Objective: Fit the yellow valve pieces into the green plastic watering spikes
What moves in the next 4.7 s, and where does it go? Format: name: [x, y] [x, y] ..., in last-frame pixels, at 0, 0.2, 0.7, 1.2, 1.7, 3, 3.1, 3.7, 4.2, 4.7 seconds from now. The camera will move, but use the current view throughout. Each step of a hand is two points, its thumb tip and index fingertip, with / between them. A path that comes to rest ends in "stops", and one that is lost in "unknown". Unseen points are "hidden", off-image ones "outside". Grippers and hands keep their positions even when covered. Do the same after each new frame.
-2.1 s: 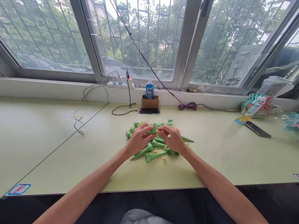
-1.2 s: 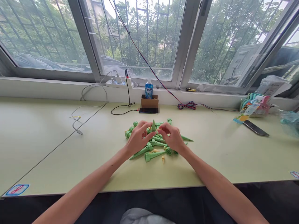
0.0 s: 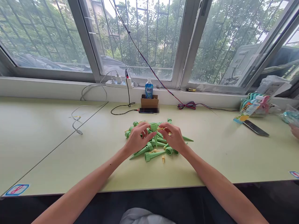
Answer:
left hand: [156, 133]/[153, 131] [155, 132]/[155, 128] [150, 126]/[152, 139] [153, 128]/[146, 140] [156, 135]/[156, 132] [157, 135]/[154, 138] [157, 136]/[153, 138] [153, 128]/[151, 138] [155, 131]/[150, 138] [155, 133]/[158, 131]

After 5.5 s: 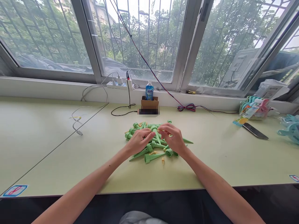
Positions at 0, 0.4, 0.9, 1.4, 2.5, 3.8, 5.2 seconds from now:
green plastic watering spike: [156, 134] [155, 132] [155, 130] [154, 131] [155, 127] [153, 132] [155, 133]
left hand: [155, 132]/[146, 142] [157, 136]/[150, 140] [156, 135]/[155, 131] [153, 131]/[152, 137] [156, 135]/[157, 128] [153, 128]/[153, 144] [157, 136]/[151, 138]

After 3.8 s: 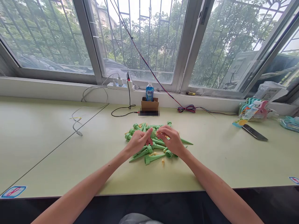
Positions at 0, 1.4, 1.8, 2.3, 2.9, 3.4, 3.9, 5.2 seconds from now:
left hand: [153, 129]/[153, 145] [157, 137]/[152, 139] [157, 137]/[154, 137] [156, 134]/[151, 135] [153, 127]/[156, 143] [155, 129]/[155, 142] [155, 134]/[156, 138] [155, 138]/[160, 129]

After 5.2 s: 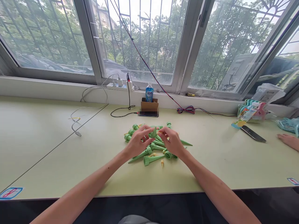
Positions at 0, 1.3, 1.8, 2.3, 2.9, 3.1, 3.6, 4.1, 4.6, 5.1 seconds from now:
left hand: [154, 138]/[160, 130] [153, 136]/[158, 134] [152, 130]/[152, 147] [153, 131]/[152, 145] [156, 137]/[148, 140] [155, 138]/[154, 135] [156, 137]/[154, 137] [154, 132]/[152, 135] [151, 127]/[157, 146] [154, 132]/[152, 143]

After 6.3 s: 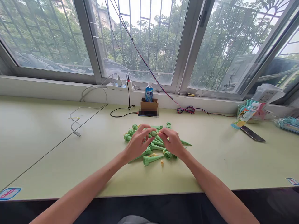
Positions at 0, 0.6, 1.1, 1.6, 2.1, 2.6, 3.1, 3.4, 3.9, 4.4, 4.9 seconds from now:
left hand: [153, 137]/[156, 131] [153, 132]/[150, 146] [157, 140]/[148, 142] [156, 138]/[151, 137] [153, 130]/[154, 141] [153, 130]/[155, 144] [156, 139]/[154, 140] [156, 139]/[154, 138] [153, 133]/[150, 137] [153, 131]/[154, 144] [155, 135]/[148, 146]

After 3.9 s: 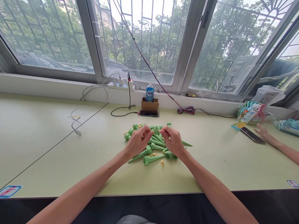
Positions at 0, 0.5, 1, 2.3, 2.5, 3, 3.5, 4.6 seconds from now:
green plastic watering spike: [156, 131] [154, 134] [155, 137] [155, 134] [156, 135] [154, 135] [154, 134] [153, 132]
left hand: [153, 133]/[150, 136] [153, 131]/[154, 144] [155, 135]/[148, 146] [156, 135]/[151, 144] [155, 132]/[154, 147] [152, 129]/[156, 154] [151, 130]/[160, 150] [156, 142]/[160, 136]
right hand: [161, 131]/[162, 135] [160, 133]/[159, 138] [160, 133]/[161, 138] [161, 132]/[163, 138] [161, 131]/[164, 138] [160, 133]/[162, 140] [161, 134]/[163, 141] [159, 134]/[165, 141]

